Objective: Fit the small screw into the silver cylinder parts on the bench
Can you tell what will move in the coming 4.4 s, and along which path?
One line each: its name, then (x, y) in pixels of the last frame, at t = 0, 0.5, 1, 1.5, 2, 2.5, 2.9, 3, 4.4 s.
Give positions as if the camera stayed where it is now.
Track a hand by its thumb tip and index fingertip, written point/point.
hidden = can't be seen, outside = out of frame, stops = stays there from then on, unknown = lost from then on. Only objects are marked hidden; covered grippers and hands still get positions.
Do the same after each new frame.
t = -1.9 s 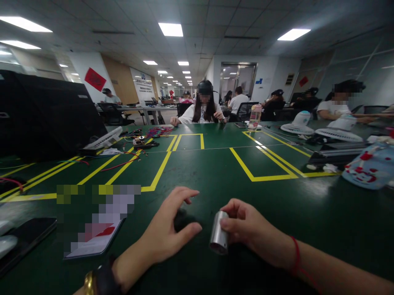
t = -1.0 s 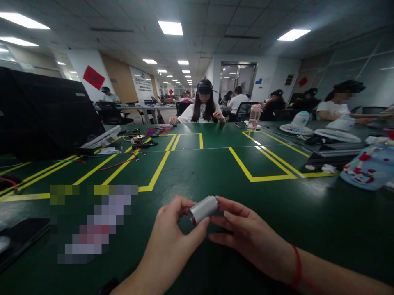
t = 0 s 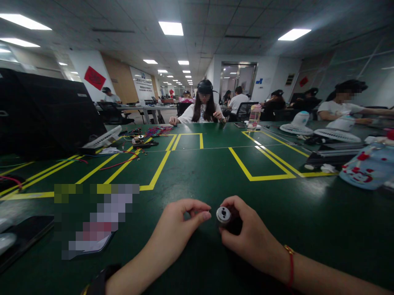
silver metal cylinder: (223, 217) (253, 176) (277, 174) (301, 171) (301, 171) (301, 171) (301, 171) (300, 172) (217, 219)
small screw: (213, 220) (212, 226) (212, 226) hidden hidden hidden hidden hidden (212, 203)
left hand: (209, 212)/(211, 209) (188, 197)/(190, 193) (177, 190)/(178, 188) (177, 192)/(178, 191) (177, 192)/(179, 192) (178, 193)/(180, 193) (178, 193)/(180, 193) (178, 193)/(180, 193) (211, 203)/(214, 203)
right hand: (224, 228)/(221, 213) (250, 182)/(253, 171) (271, 170)/(282, 156) (262, 168)/(261, 167) (305, 163)/(306, 164) (304, 163)/(307, 164) (305, 164)/(305, 163) (302, 166)/(305, 163) (221, 236)/(214, 214)

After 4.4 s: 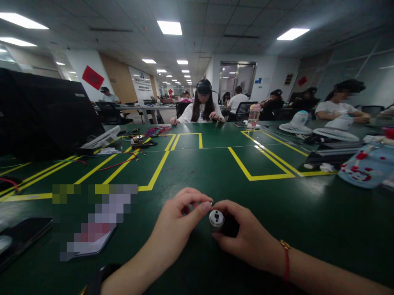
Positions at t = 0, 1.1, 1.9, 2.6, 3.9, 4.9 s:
silver metal cylinder: (216, 220) hidden (302, 172) (302, 172) (301, 169) (213, 217)
small screw: (211, 203) (212, 228) stops
left hand: (209, 204)/(213, 204) (180, 192)/(181, 195) (181, 194)/(182, 197) (181, 194)/(183, 198) (182, 195)/(183, 198) (190, 200)/(194, 198)

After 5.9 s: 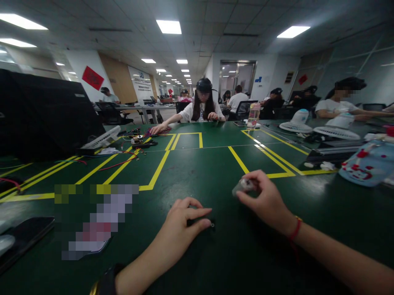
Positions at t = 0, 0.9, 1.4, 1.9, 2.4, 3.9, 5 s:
silver metal cylinder: (244, 188) (299, 170) (299, 170) (299, 170) (299, 170) (226, 216) (300, 170)
left hand: (207, 218)/(213, 211) (176, 188)/(181, 192) (177, 188)/(182, 193) (177, 189)/(183, 193) (178, 189)/(184, 193) (213, 228)/(218, 222) (178, 188)/(181, 192)
right hand: (243, 192)/(246, 180) (218, 220)/(217, 219) (302, 161)/(302, 164) (303, 163)/(303, 162) (302, 164)/(303, 162) (227, 228)/(224, 213) (230, 224)/(223, 205)

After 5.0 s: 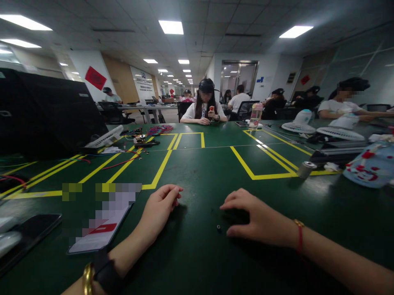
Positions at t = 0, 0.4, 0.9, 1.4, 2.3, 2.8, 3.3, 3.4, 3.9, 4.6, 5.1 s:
silver metal cylinder: (306, 170) (306, 170) (306, 170) (306, 170) (219, 219) (221, 219) (231, 215) (234, 211) (301, 167) stops
left hand: (181, 187)/(184, 190) (181, 188)/(185, 192) (182, 189)/(186, 192) (183, 189)/(186, 193) (184, 190)/(187, 193) (220, 210)/(224, 210) (219, 228)/(222, 223) (216, 222)/(219, 215) (180, 186)/(183, 189) (182, 188)/(184, 191) (183, 190)/(185, 192)
right hand: (234, 223)/(226, 205) (243, 190)/(240, 188) (311, 162)/(312, 162) (309, 162)/(311, 162) (226, 236)/(216, 213) (223, 236)/(218, 207) (232, 225)/(229, 211) (234, 213)/(233, 198) (293, 168)/(300, 162) (259, 174)/(256, 172) (303, 161)/(304, 162)

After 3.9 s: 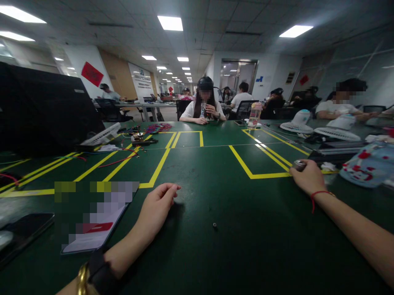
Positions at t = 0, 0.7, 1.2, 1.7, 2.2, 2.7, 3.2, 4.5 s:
silver metal cylinder: (298, 166) (296, 168) (296, 168) (296, 168) (299, 167) (296, 170) hidden (219, 220)
small screw: (215, 225) hidden hidden hidden hidden hidden hidden (210, 201)
left hand: (178, 185)/(181, 188) (179, 188)/(182, 191) (180, 189)/(183, 192) (181, 189)/(184, 192) (181, 189)/(184, 193) (182, 190)/(185, 194) (182, 190)/(185, 194) (209, 204)/(213, 207)
right hand: (290, 167)/(298, 161) (257, 173)/(254, 172) (301, 161)/(301, 162) (299, 159)/(300, 160) (293, 166)/(298, 161) (300, 162)/(300, 163) unknown

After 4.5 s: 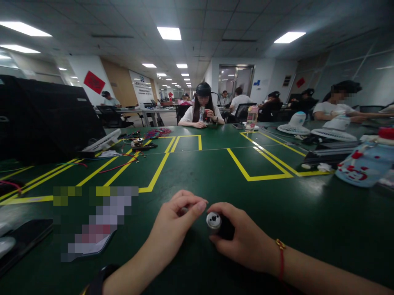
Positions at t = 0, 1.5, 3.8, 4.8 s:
silver metal cylinder: (214, 221) (298, 169) (299, 169) (210, 216)
left hand: (205, 206)/(209, 208) (179, 198)/(182, 196) (192, 207)/(194, 206) (212, 216)/(218, 213)
right hand: (218, 238)/(209, 217) (214, 233)/(210, 226) (304, 163)/(300, 162) (211, 236)/(211, 203)

